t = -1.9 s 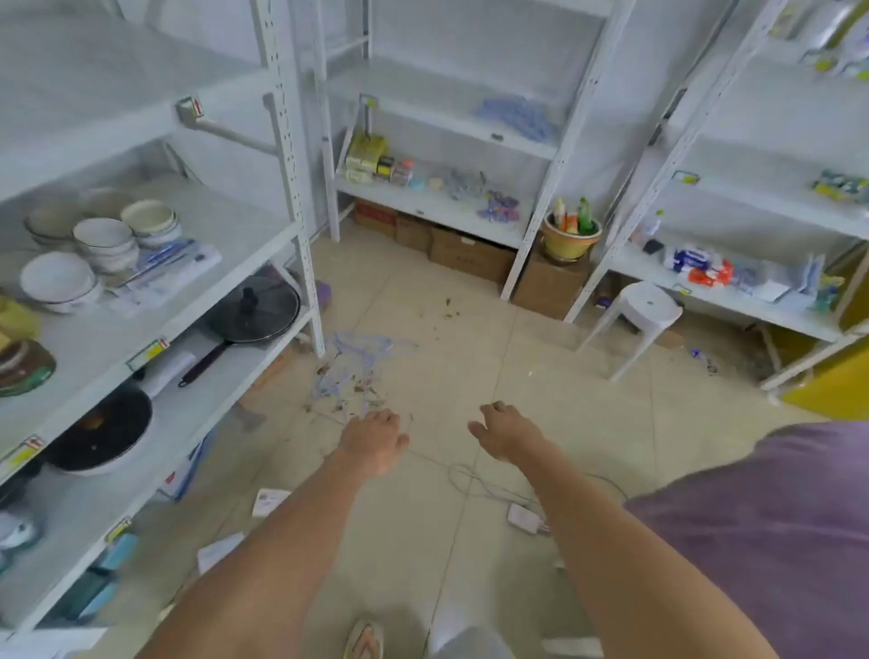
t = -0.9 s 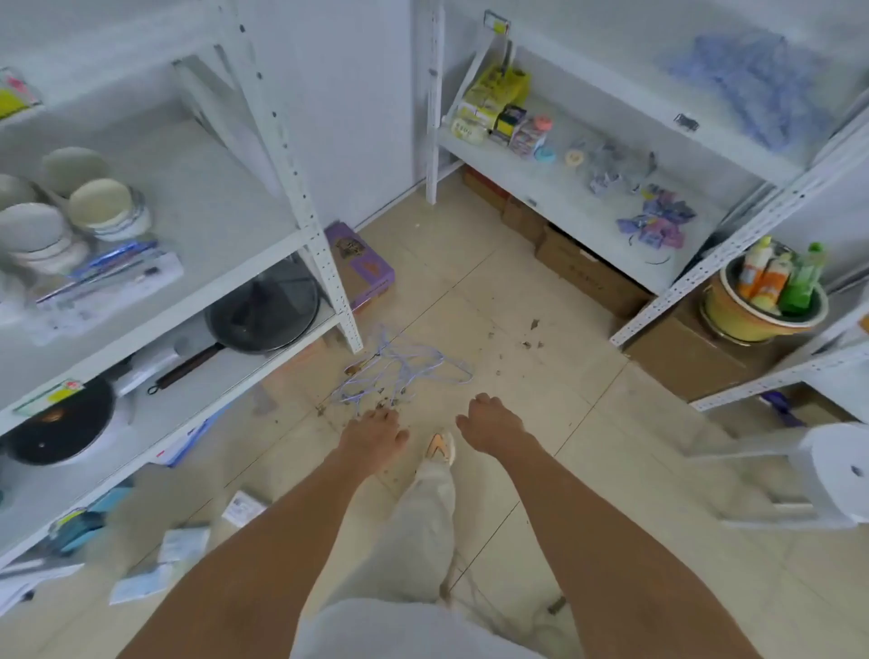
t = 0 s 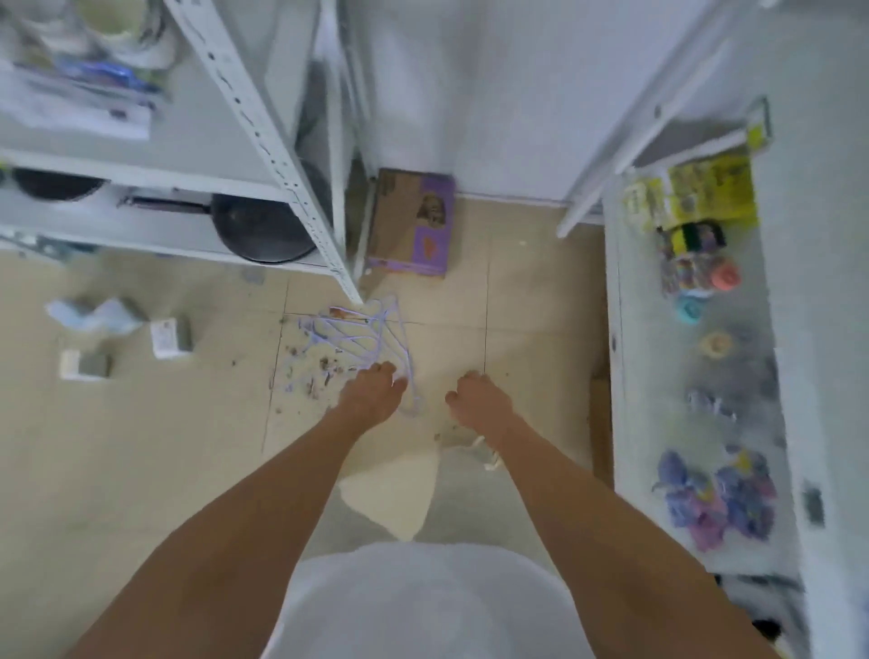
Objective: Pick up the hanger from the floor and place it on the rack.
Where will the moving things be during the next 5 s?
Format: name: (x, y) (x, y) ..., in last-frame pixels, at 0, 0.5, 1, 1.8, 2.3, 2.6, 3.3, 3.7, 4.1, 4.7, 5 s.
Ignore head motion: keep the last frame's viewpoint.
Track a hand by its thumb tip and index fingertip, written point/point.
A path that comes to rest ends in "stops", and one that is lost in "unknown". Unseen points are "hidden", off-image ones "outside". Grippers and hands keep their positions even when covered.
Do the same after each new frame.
light blue plastic hanger: (333, 342) (333, 342) (333, 342) (333, 342) (333, 342) (316, 362) (300, 412) (302, 423) (306, 414) (326, 412) (381, 441)
light blue plastic hanger: (396, 360) (396, 360) (396, 360) (396, 360) (396, 360) (392, 370) (404, 364) (403, 361) (417, 362) (414, 396) (470, 448)
left hand: (400, 375)/(387, 368) (398, 467)/(381, 450) (343, 497)/(330, 480) (332, 404)/(327, 398) (337, 358)/(340, 362) (335, 361)/(336, 363) (313, 381)/(304, 392) (323, 394)/(309, 408) (325, 402)/(321, 409) (338, 394)/(345, 396) (411, 399)/(419, 415)
right hand: (458, 391)/(468, 393) (465, 441)/(467, 423) (414, 478)/(419, 458) (371, 395)/(377, 390) (371, 364)/(380, 362) (377, 371)/(379, 370) (393, 357)/(394, 358) (394, 355)/(398, 354) (409, 353)/(411, 354) (428, 384)/(421, 387) (487, 420)/(477, 422)

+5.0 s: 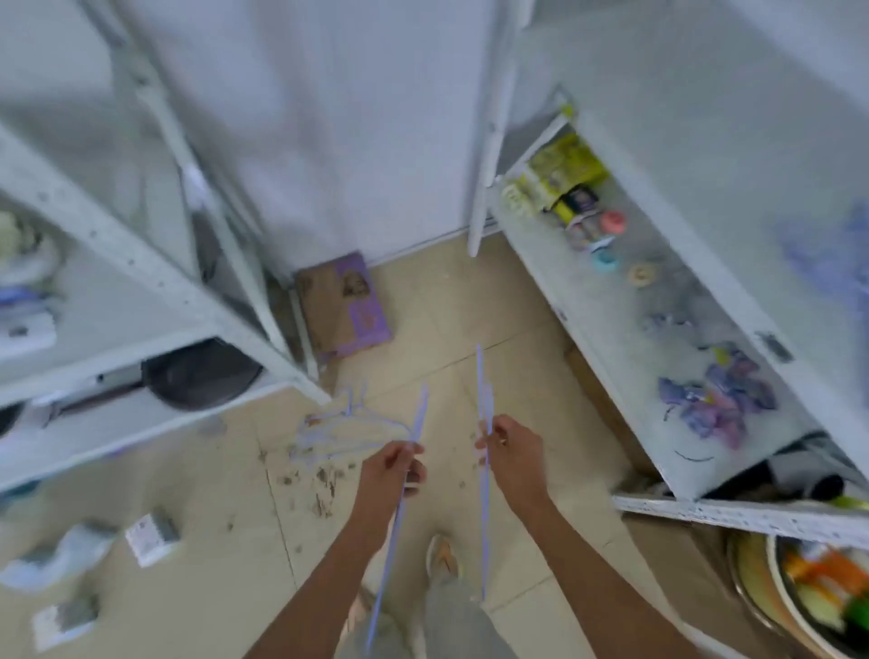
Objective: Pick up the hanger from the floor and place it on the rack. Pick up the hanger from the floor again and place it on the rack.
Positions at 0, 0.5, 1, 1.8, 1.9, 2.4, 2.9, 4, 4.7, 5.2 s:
light blue plastic hanger: (399, 496) (632, 345) (834, 192) outside outside outside hidden hidden hidden hidden
light blue plastic hanger: (485, 462) outside outside outside outside outside hidden hidden hidden hidden
light blue plastic hanger: (360, 423) (360, 423) (360, 423) (360, 423) (360, 423) (360, 423) (360, 423) (360, 423) (357, 419) (379, 417)
left hand: (410, 446)/(425, 457) (673, 290)/(689, 304) outside outside outside outside (585, 266)/(556, 238) (355, 492)/(340, 487) (367, 405)/(371, 421) (358, 427)/(364, 437)
right hand: (488, 430)/(480, 436) (766, 347)/(769, 377) outside outside outside outside (718, 244)/(718, 213) (396, 404)/(397, 401) (385, 405)/(387, 403) (385, 411)/(391, 413)

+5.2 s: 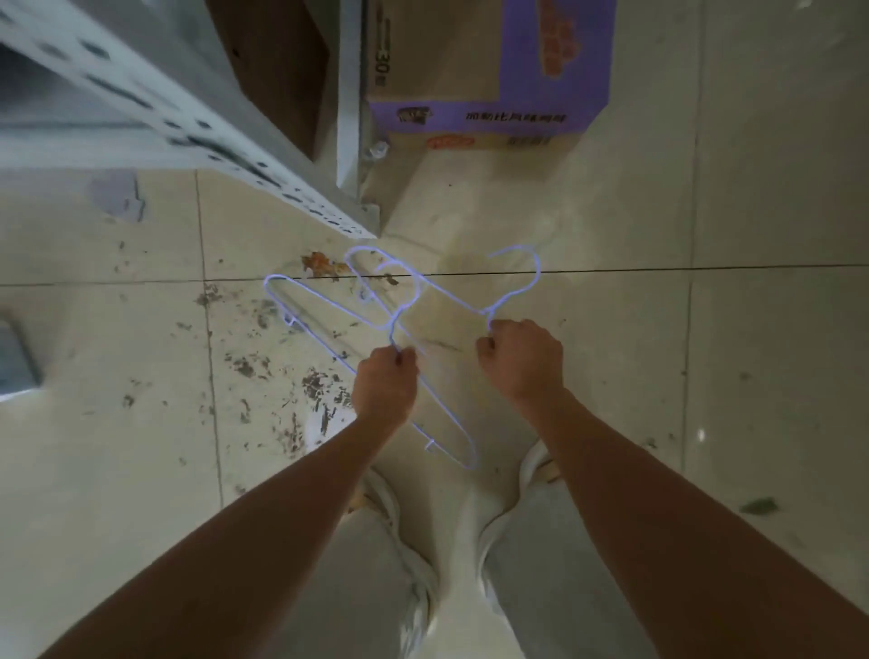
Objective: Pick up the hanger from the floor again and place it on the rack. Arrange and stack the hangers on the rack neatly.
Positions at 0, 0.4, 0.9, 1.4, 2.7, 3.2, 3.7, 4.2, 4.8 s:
light blue plastic hanger: (462, 333) outside hidden hidden hidden hidden hidden hidden hidden
left hand: (408, 348)/(415, 374) (543, 642)/outside unknown
right hand: (487, 340)/(497, 347) outside unknown

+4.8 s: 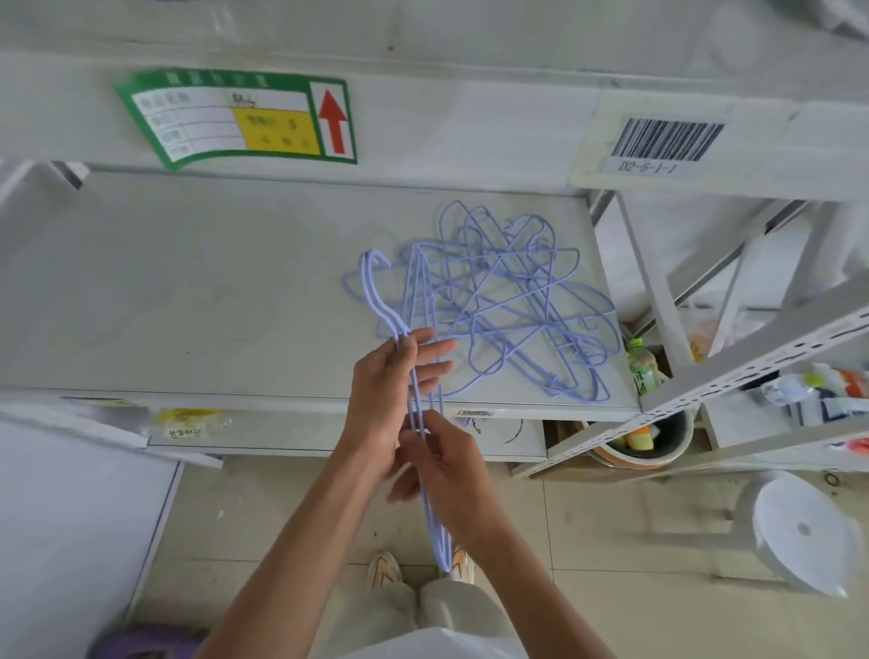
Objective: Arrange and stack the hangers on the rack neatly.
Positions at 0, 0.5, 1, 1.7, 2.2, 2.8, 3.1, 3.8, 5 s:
light blue plastic hanger: hidden hidden hidden (475, 293) (482, 311) (427, 400) (406, 459) hidden hidden
light blue plastic hanger: (418, 401) (416, 414) (390, 402) (345, 435) (333, 395) (254, 446) (374, 466) (421, 448) (408, 398)
light blue plastic hanger: (430, 414) (432, 421) (397, 402) (347, 434) (342, 398) (258, 445) hidden hidden hidden
light blue plastic hanger: hidden hidden hidden hidden hidden hidden (478, 333) (478, 333) (518, 304)
left hand: (408, 335)/(431, 336) (415, 345)/(449, 349) (395, 347)/(416, 335) (347, 374)/(378, 373) (314, 366)/(346, 347) (277, 385)/(302, 371) (402, 413)/(405, 389) (451, 361)/(460, 359) (412, 325)/(439, 329)
right hand: (407, 430)/(394, 442) (444, 439)/(419, 466) (509, 310)/(500, 300) (510, 280)/(518, 281) (492, 288)/(493, 293) (440, 342)/(440, 342) (406, 397)/(389, 375) (439, 416)/(424, 453) (546, 326)/(547, 316)

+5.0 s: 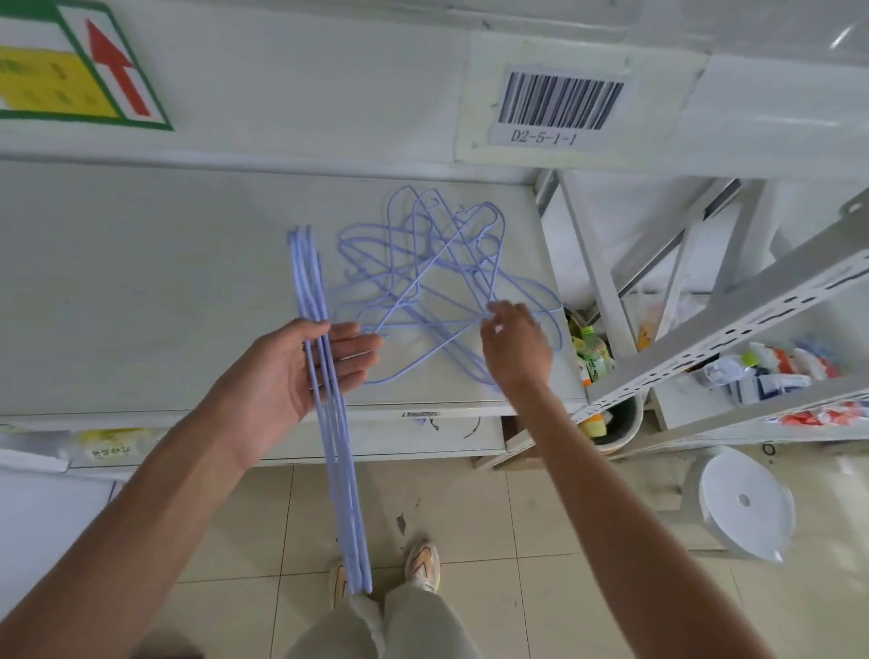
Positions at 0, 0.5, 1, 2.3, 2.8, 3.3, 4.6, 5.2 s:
light blue plastic hanger: (330, 408) (297, 404) (246, 414) (296, 457) (286, 451) (279, 462) (293, 487) (279, 474)
light blue plastic hanger: (445, 299) (457, 285) (438, 303) hidden hidden hidden hidden hidden
light blue plastic hanger: hidden hidden hidden (476, 286) (465, 281) (520, 296) (524, 313) (549, 338)
left hand: (331, 327)/(364, 329) (276, 325)/(319, 320) (227, 330)/(273, 325) (298, 375)/(327, 365) (270, 380)/(305, 368) (257, 378)/(287, 370) (288, 421)/(316, 415) (266, 404)/(295, 395)
right hand: (489, 320)/(490, 309) (500, 302)/(514, 270) (454, 267)/(454, 285) (444, 324)/(446, 313) (460, 289)/(471, 293) (562, 266)/(569, 274) (540, 260)/(542, 277) (564, 279)/(562, 278)

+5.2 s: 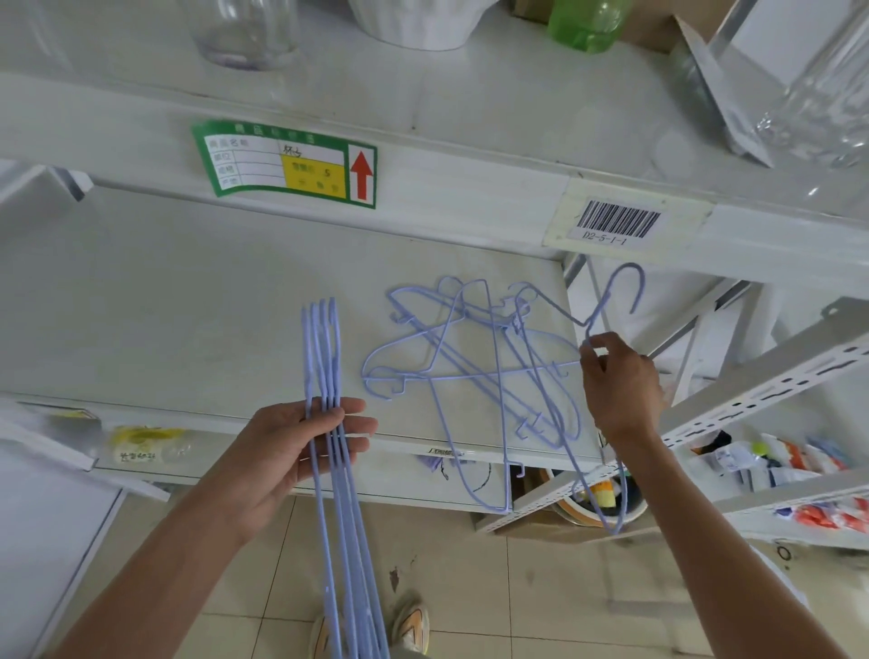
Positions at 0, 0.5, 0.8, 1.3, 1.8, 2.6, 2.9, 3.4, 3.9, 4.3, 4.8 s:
light blue plastic hanger: (339, 476) (356, 478) (367, 480) (377, 480) (393, 467) (404, 482) (396, 471) (299, 432) (341, 506) (360, 490) (365, 471)
light blue plastic hanger: (573, 394) (570, 399) (569, 401) (576, 400) (574, 420) (530, 446) (546, 441) (570, 416) (395, 488) (383, 489) (382, 473)
left hand: (337, 413)/(362, 409) (363, 415)/(384, 413) (372, 420)/(394, 417) (383, 418)/(406, 417) (399, 408)/(419, 405) (409, 417)/(430, 415) (398, 409)/(421, 406) (323, 339)/(350, 359) (366, 427)/(391, 435) (389, 419)/(397, 398) (391, 416)/(410, 408)
right hand: (591, 342)/(589, 342) (597, 357)/(592, 383) (596, 360)/(592, 389) (603, 359)/(598, 385) (607, 383)/(599, 410) (579, 435)/(555, 442) (588, 425)/(574, 423) (561, 407)/(560, 408) (394, 393)/(380, 386) (375, 463)/(354, 491) (328, 541)/(320, 577)

